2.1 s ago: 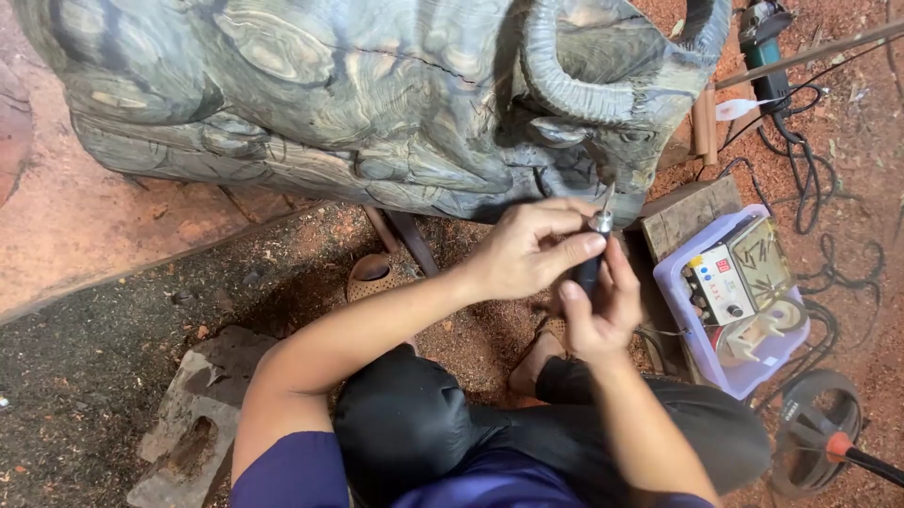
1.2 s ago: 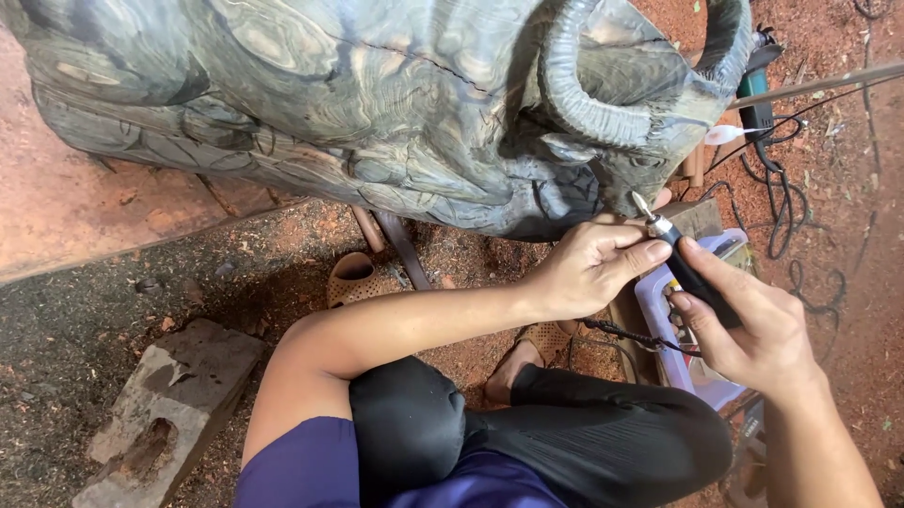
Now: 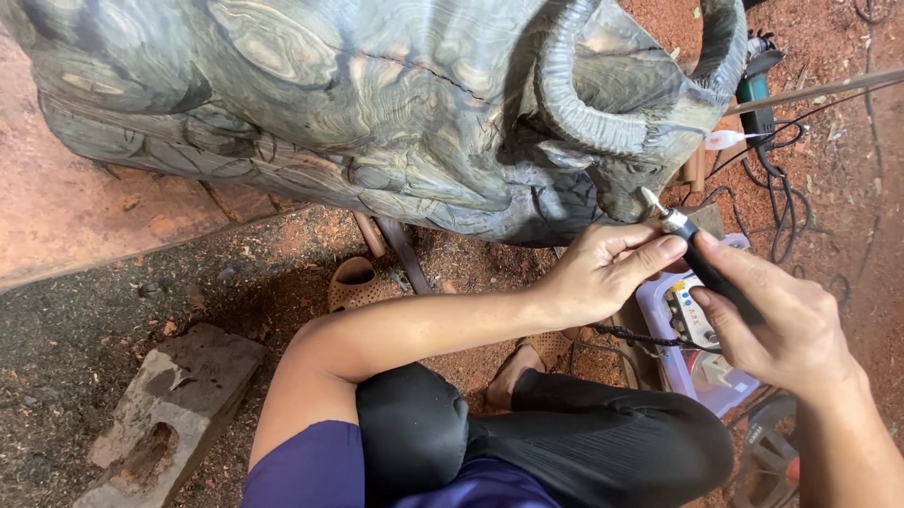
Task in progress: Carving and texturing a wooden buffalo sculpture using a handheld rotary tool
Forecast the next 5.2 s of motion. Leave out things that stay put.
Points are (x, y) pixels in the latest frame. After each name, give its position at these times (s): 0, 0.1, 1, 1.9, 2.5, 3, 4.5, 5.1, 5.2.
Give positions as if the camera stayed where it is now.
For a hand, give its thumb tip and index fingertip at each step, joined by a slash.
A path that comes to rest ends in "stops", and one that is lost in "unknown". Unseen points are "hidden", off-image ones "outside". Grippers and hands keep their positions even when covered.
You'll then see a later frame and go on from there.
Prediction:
black handheld rotary carving tool: (708, 264) (704, 263) (723, 257) (704, 264) (710, 262) (709, 259) (711, 262) (751, 223) (754, 220)
left hand: (677, 248)/(697, 251) (673, 249)/(694, 254) (690, 239)/(713, 239) (670, 250)/(677, 272) (681, 248)/(705, 238) (676, 242)/(680, 269) (680, 250)/(699, 246) (736, 227)/(751, 208) (737, 231)/(749, 208)
right hand: (701, 295)/(710, 243) (700, 298)/(705, 244) (713, 287)/(724, 236) (701, 297)/(702, 247) (705, 294)/(710, 241) (702, 292)/(712, 239) (708, 293)/(709, 243) (728, 241)/(756, 192) (741, 241)/(766, 199)

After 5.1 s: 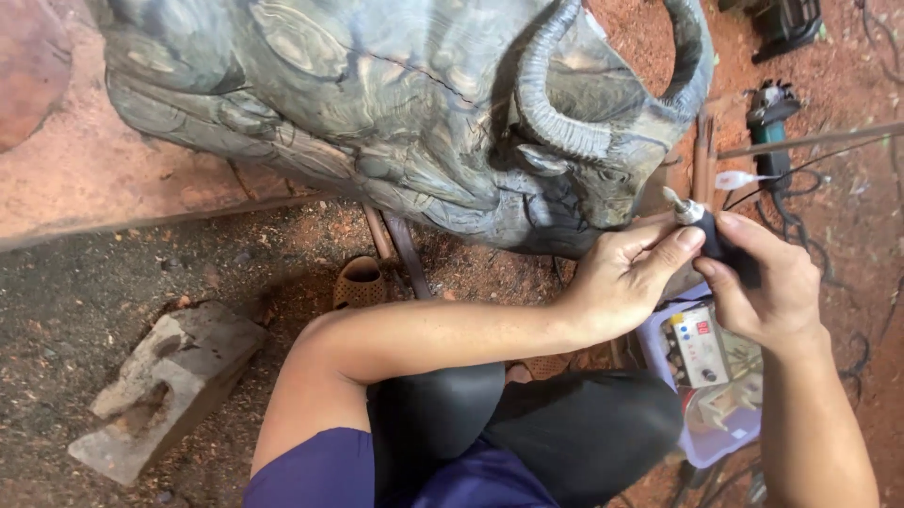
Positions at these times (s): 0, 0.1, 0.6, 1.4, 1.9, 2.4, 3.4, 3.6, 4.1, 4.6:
black handheld rotary carving tool: (718, 243) (717, 237) (709, 228) stops
left hand: (691, 237)/(710, 223) (691, 240)/(709, 223) (680, 222)/(705, 224) (679, 221)/(705, 211) (676, 220)/(702, 201) (675, 220)/(704, 202) (672, 220)/(703, 200) (678, 221)/(707, 202) stops
right hand: (704, 263)/(731, 218) (711, 261)/(733, 221) (714, 247)/(718, 209) (711, 244)/(713, 209) (709, 245)/(715, 206) (707, 244)/(714, 208) (709, 245)/(713, 207) (713, 246)/(719, 207) stops

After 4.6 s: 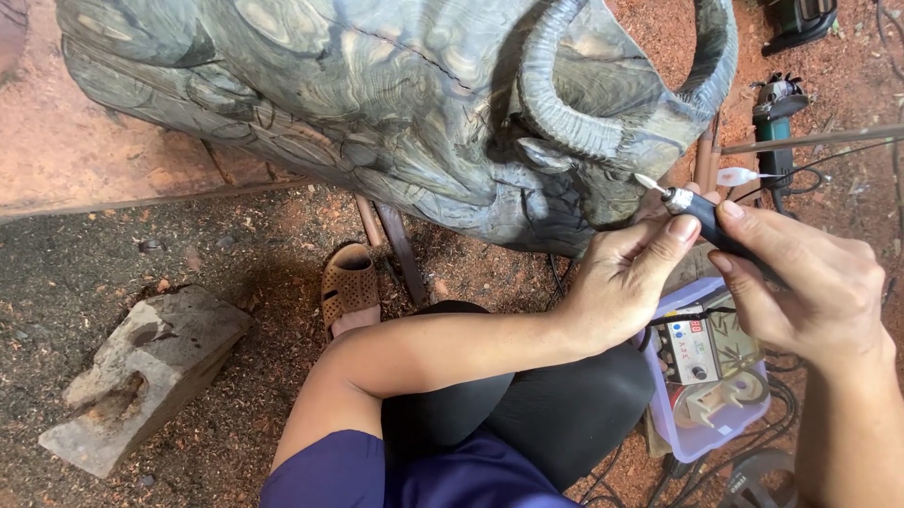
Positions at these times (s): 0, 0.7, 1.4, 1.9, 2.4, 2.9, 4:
black handheld rotary carving tool: (716, 231) (703, 297) (681, 310) (683, 305) (664, 293) stops
left hand: (689, 225)/(721, 206) (724, 284)/(735, 247) (758, 255)/(763, 263) (764, 245)/(759, 248) (734, 240)/(731, 249) (722, 235)/(728, 238) (703, 232)/(707, 234)
right hand: (723, 253)/(732, 215) (677, 334)/(741, 275) (653, 328)/(689, 250) (657, 325)/(705, 244) (628, 312)/(691, 244) (637, 322)/(682, 247) (625, 319)/(685, 248)

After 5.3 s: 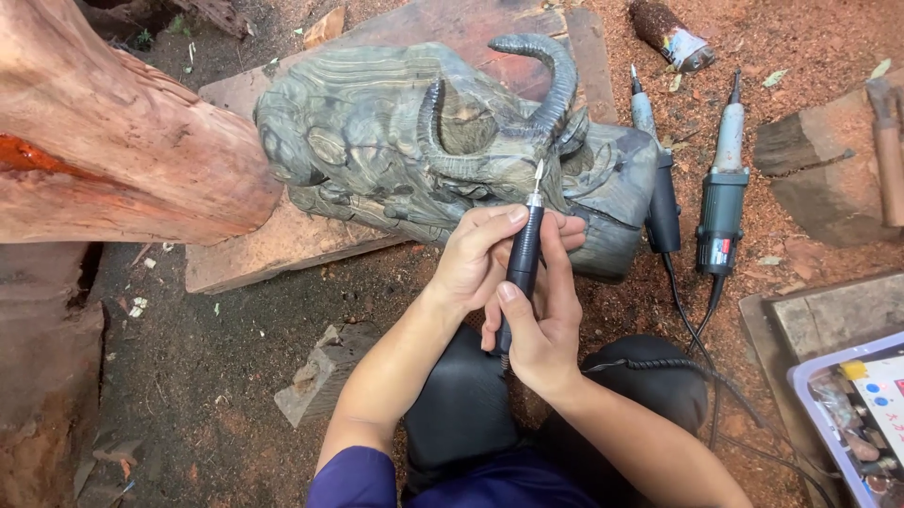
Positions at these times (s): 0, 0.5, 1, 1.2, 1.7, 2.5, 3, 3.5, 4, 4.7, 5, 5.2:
black handheld rotary carving tool: (523, 260) (517, 256) (520, 252) (522, 252) (562, 268) (547, 242) (537, 239) (529, 242) (528, 240) (531, 234) (557, 226) (556, 224)
left hand: (535, 205)/(562, 213) (516, 210)/(556, 213) (523, 204)/(559, 201) (519, 206)/(560, 206) (535, 239)/(567, 223) (536, 200)/(556, 187) (513, 202)/(539, 190) (504, 211)/(536, 199) (505, 207)/(534, 194) (506, 195)/(540, 185) (532, 185)/(565, 180) (529, 187)/(561, 179)
right hand: (509, 288)/(551, 224) (501, 281)/(541, 220) (507, 278)/(544, 216) (508, 280)/(545, 216) (568, 306)/(572, 237) (547, 278)/(543, 205) (544, 276)/(532, 206) (527, 280)/(519, 206) (523, 279)/(518, 202) (523, 269)/(520, 189) (553, 263)/(553, 180) (555, 264)/(550, 178)

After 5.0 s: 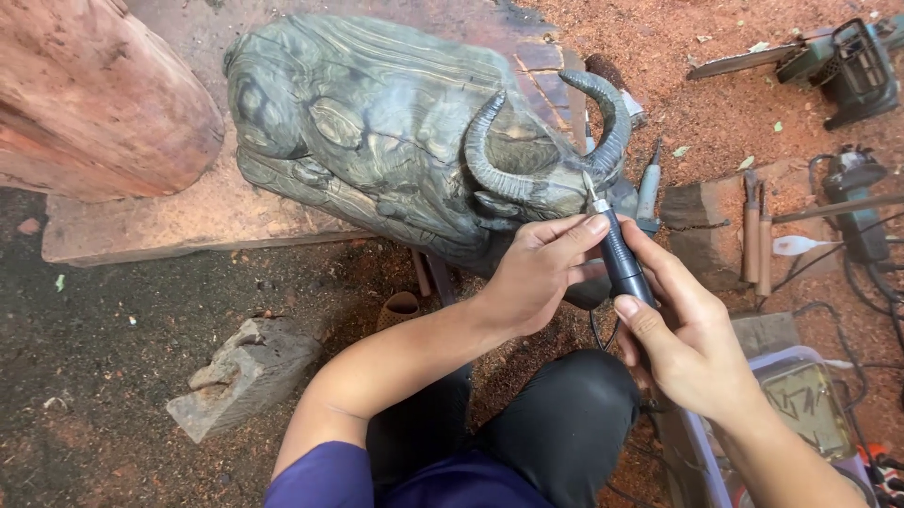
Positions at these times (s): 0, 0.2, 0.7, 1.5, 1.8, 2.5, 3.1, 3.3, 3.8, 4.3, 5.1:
black handheld rotary carving tool: (621, 265) (622, 263) (638, 284) (629, 331) (636, 306) (603, 257) (588, 264) (589, 258) (583, 256) stops
left hand: (602, 222)/(626, 222) (600, 224)/(623, 220) (626, 253)/(644, 247) (633, 305)/(643, 300) (622, 271)/(644, 249) (574, 220)/(598, 216) (559, 229)/(589, 212) (561, 220)/(591, 208) (556, 220)/(587, 208) (557, 210)/(577, 209) (553, 216)/(579, 207)
right hand: (622, 300)/(624, 222) (623, 301)/(623, 220) (635, 329)/(651, 252) (616, 354)/(644, 301) (632, 342)/(642, 268) (605, 298)/(593, 218) (593, 309)/(587, 229) (591, 301)/(580, 219) (585, 301)/(579, 220) (575, 289)/(570, 204) (578, 297)/(571, 213)

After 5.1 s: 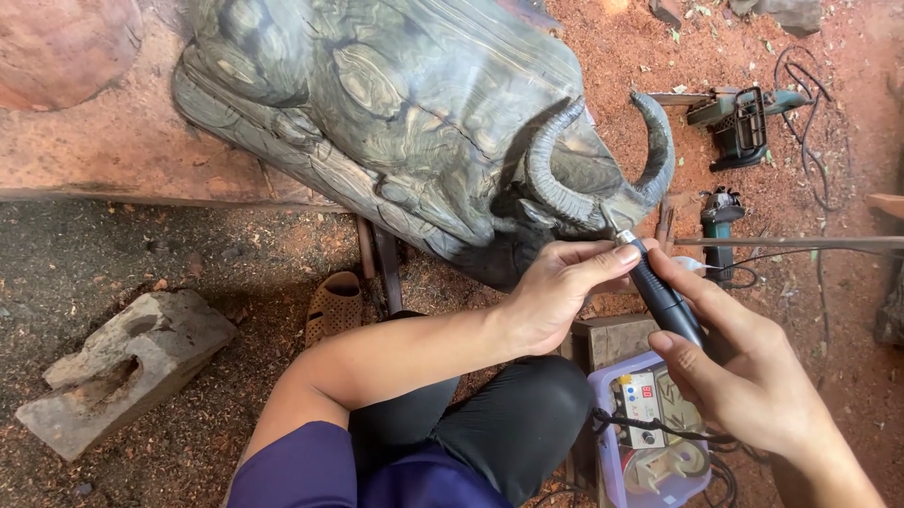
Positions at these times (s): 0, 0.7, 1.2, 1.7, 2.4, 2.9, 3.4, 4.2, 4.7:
black handheld rotary carving tool: (658, 294) (655, 300) (651, 305) (658, 299) (666, 284) (666, 285) (676, 286) (676, 290) (675, 299)
left hand: (636, 255)/(651, 246) (635, 263)/(649, 250) (630, 270)/(641, 254) (635, 261)/(651, 250) (648, 239)/(661, 241) (647, 241)/(656, 254) (659, 243)/(672, 246) (658, 246)/(674, 242) (663, 254)/(672, 242)
right hand: (656, 340)/(656, 255) (652, 345)/(652, 268) (648, 349)/(646, 276) (654, 338)/(656, 266) (653, 322)/(663, 246) (654, 322)/(663, 245) (665, 323)/(680, 247) (666, 326)/(678, 249) (662, 331)/(678, 259)

